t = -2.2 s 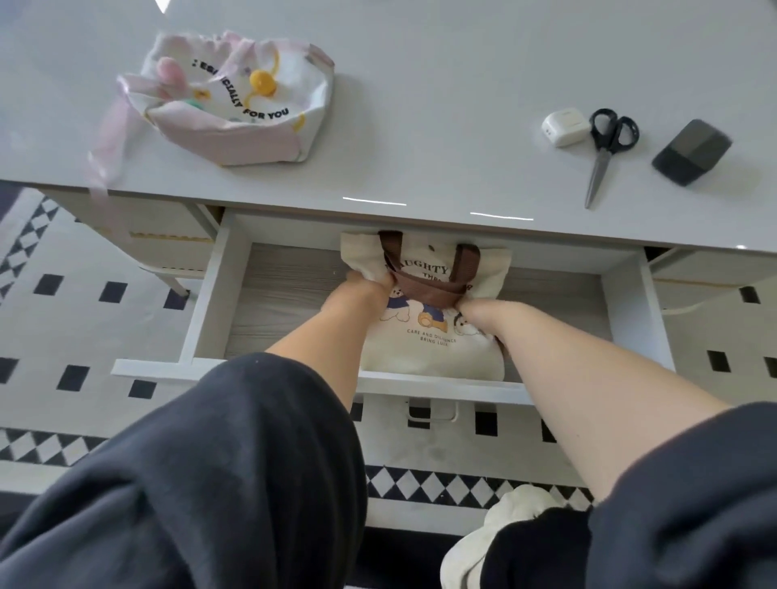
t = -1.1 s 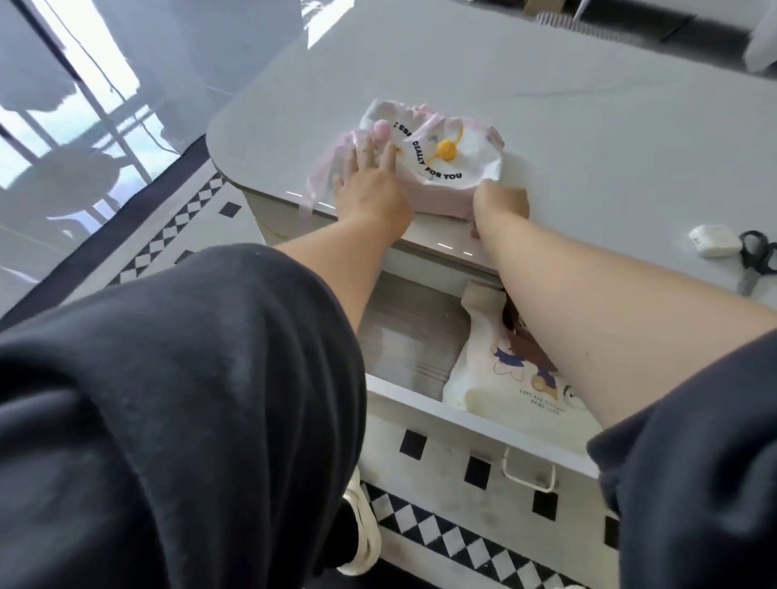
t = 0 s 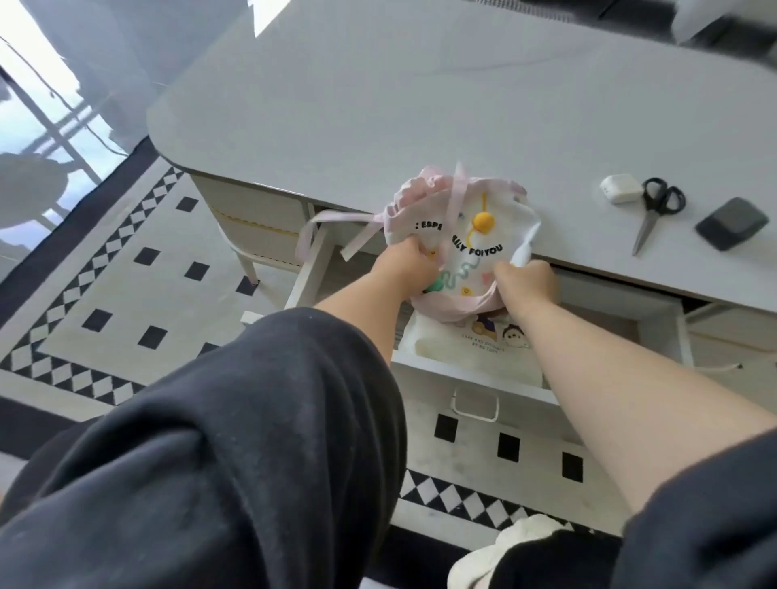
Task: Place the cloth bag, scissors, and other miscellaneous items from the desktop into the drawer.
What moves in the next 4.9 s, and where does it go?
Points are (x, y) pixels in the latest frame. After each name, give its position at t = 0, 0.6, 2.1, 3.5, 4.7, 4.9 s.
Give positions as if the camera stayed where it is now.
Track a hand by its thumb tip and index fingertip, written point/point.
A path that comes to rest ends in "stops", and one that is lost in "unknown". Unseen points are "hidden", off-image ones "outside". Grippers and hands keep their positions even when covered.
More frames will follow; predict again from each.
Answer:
cream tote bag with brown handles: (483, 338) (483, 338) (483, 338) (536, 328) (580, 335) (580, 335)
pink and white drawstring pouch: (459, 247) (388, 290) (384, 299) (402, 285) stops
black-handled scissors: (653, 213) (653, 213) (653, 213) (653, 213) (646, 227) (645, 235)
left hand: (425, 257)/(421, 255) (349, 299)/(343, 287) (345, 279)/(346, 282) (495, 302)/(498, 285) (553, 249)/(554, 241) (557, 258)/(556, 245)
right hand: (502, 266)/(505, 272) (423, 296)/(426, 315) (419, 308)/(440, 294) (538, 319)/(535, 331) (648, 256)/(630, 239) (653, 264)/(633, 254)

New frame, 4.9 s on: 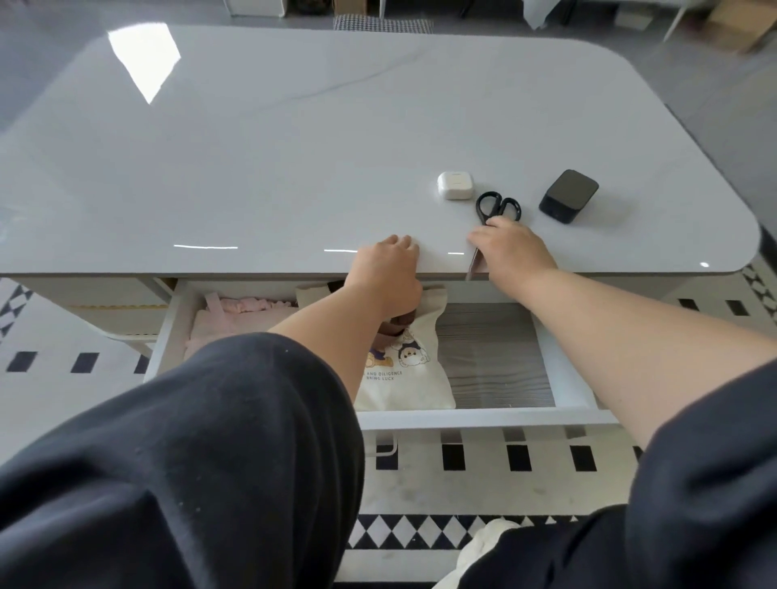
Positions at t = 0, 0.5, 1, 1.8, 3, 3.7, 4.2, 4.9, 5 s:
black-handled scissors: (489, 226) (484, 284) (476, 336) (491, 371) stops
small white earbud case: (455, 186) (455, 186) (455, 186) (455, 186) (463, 199) (471, 317) (465, 328) stops
black box-shaped device: (568, 196) (568, 196) (568, 196) (568, 196) (539, 199) (521, 311) (508, 317) (514, 326) (514, 326)
left hand: (408, 271)/(409, 256) (385, 305)/(405, 252) (394, 335)/(423, 308) (409, 305)/(436, 266) (465, 204)/(450, 184) (469, 332)/(462, 298) (467, 332)/(453, 313) (436, 351)/(437, 347) (440, 366)/(422, 359)
right hand: (501, 253)/(484, 247) (478, 286)/(477, 291) (502, 349)/(488, 334) (501, 323)/(502, 315) (525, 218)/(544, 195) (497, 329)/(518, 319) (497, 335)/(515, 313) (475, 358)/(483, 345) (469, 362)/(476, 357)

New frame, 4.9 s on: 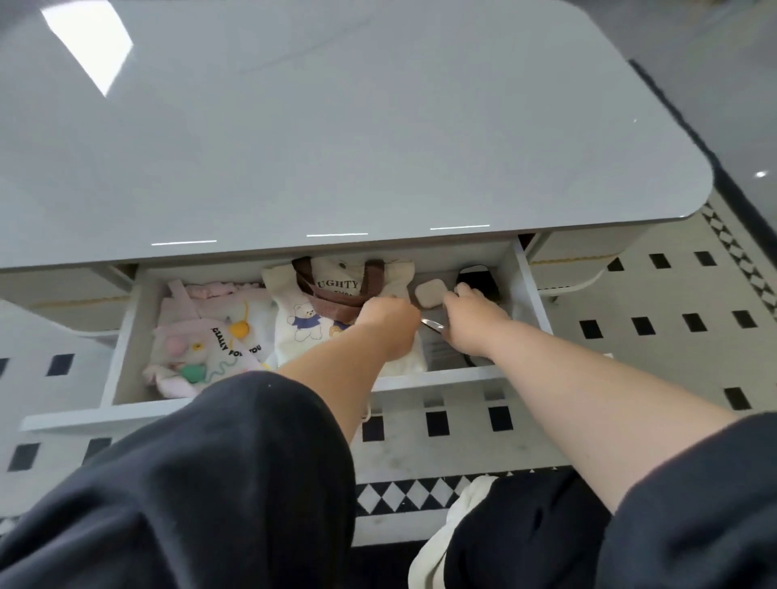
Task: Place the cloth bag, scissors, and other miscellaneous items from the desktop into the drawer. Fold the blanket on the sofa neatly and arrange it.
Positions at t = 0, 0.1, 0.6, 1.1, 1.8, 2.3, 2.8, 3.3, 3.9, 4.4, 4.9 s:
white table drawer: (322, 358) (322, 358) (334, 374) (327, 322) (328, 285) (340, 272) (340, 272) (340, 272) (340, 272) hidden hidden
left hand: (401, 319)/(403, 315) (404, 333)/(388, 328) (334, 410)/(327, 353) (331, 342)/(322, 253) (319, 257)/(309, 194) (298, 241)/(307, 191) (318, 237)/(302, 200) (264, 239)/(263, 174) outside unknown
right hand: (441, 323)/(449, 310) (433, 326)/(441, 321) (383, 401)/(396, 379) (386, 336)/(367, 261) (383, 250)/(379, 203) (408, 237)/(391, 219) (381, 247)/(377, 203) (363, 225)/(358, 167) outside unknown

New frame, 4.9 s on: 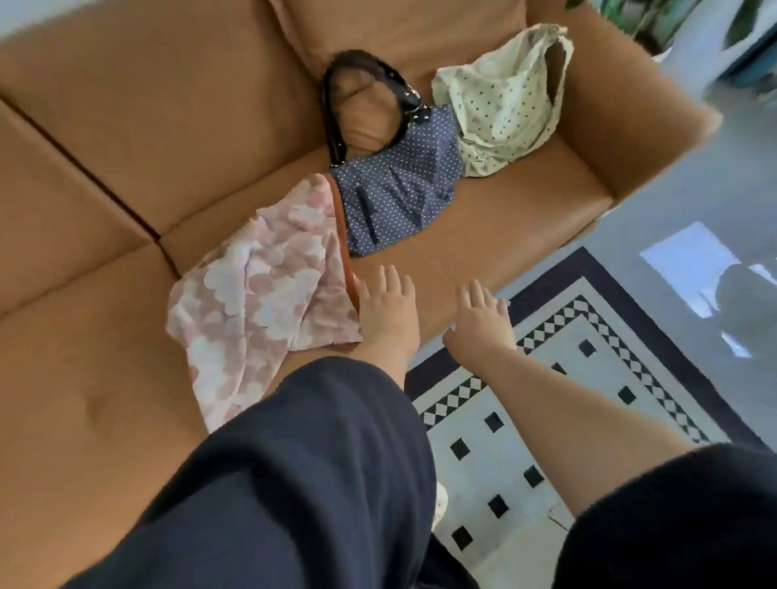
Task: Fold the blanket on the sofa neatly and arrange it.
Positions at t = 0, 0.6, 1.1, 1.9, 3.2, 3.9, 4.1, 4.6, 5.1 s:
pink floral blanket: (270, 291) (270, 291) (270, 291) (248, 242) outside outside outside hidden outside
left hand: (398, 314)/(403, 264) (246, 296)/(234, 261) (252, 276)/(235, 229) (199, 205)/(200, 196) outside unknown
right hand: (453, 322)/(463, 278) (297, 264)/(292, 231) (300, 268)/(284, 237) (241, 180)/(203, 163) outside unknown

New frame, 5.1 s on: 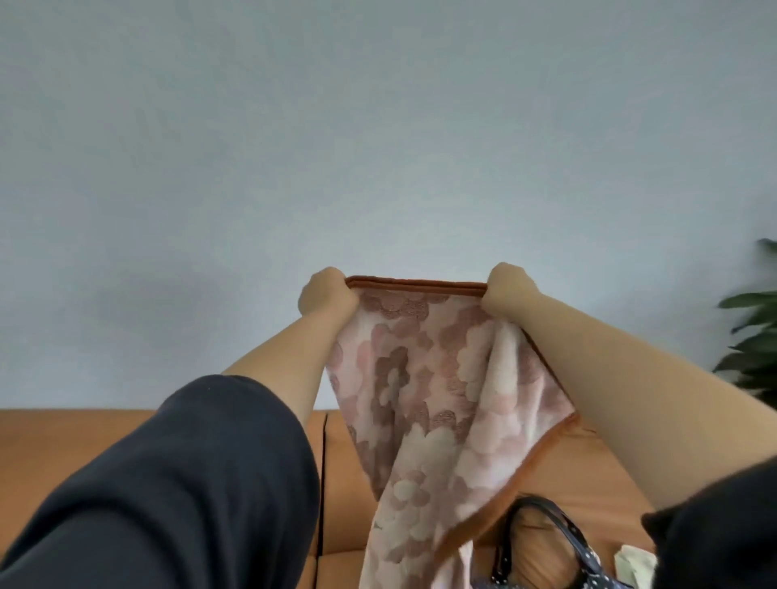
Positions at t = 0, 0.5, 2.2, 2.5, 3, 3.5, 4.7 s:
pink floral blanket: (431, 419) (433, 428) (399, 393) (401, 389) (446, 371) (449, 379) (420, 437)
left hand: (348, 293)/(348, 299) (409, 304)/(409, 300) (370, 260)/(377, 261) (371, 253)/(380, 255) (392, 285)/(401, 282) (389, 272)/(385, 283) (319, 303)/(335, 289)
right hand: (493, 299)/(494, 299) (435, 327)/(426, 291) (462, 336)/(425, 371) (426, 352)/(431, 327) (462, 257)/(476, 213) (499, 216)/(496, 231) (543, 332)/(524, 320)

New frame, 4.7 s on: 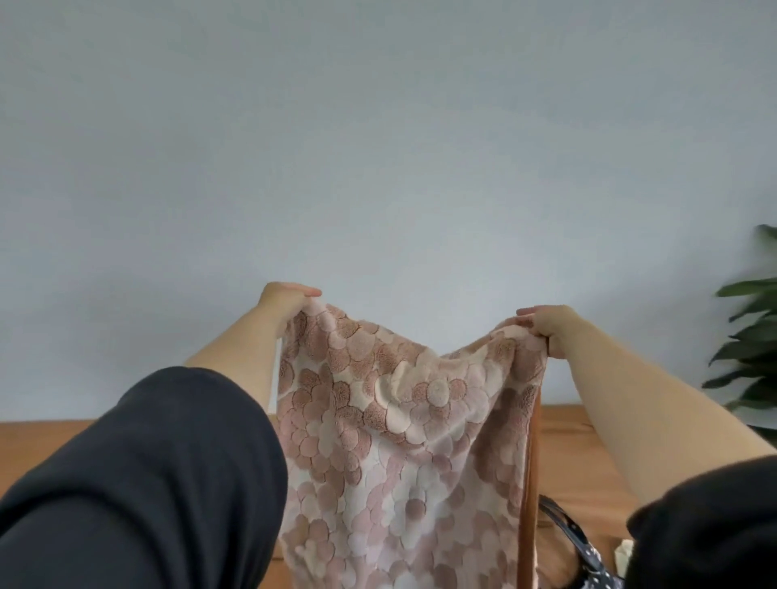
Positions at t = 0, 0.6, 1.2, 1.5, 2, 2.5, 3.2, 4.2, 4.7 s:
pink floral blanket: (410, 449) (429, 486) (428, 480) (431, 476) (409, 391) (415, 271) (414, 487) outside outside
left hand: (300, 308)/(318, 293) (342, 332)/(340, 319) (286, 314)/(293, 322) (313, 335)/(303, 341) (388, 241)/(404, 239) (403, 89)/(406, 88) (352, 379)/(347, 386) (281, 546)/(263, 569) (264, 577)/outside
right hand: (538, 333)/(517, 320) (535, 339)/(507, 334) (559, 355)/(561, 352) (545, 341)/(544, 345) (455, 244)/(448, 252) (451, 115)/(452, 93) (539, 406)/(527, 402) (618, 567)/(609, 557) (643, 588)/outside

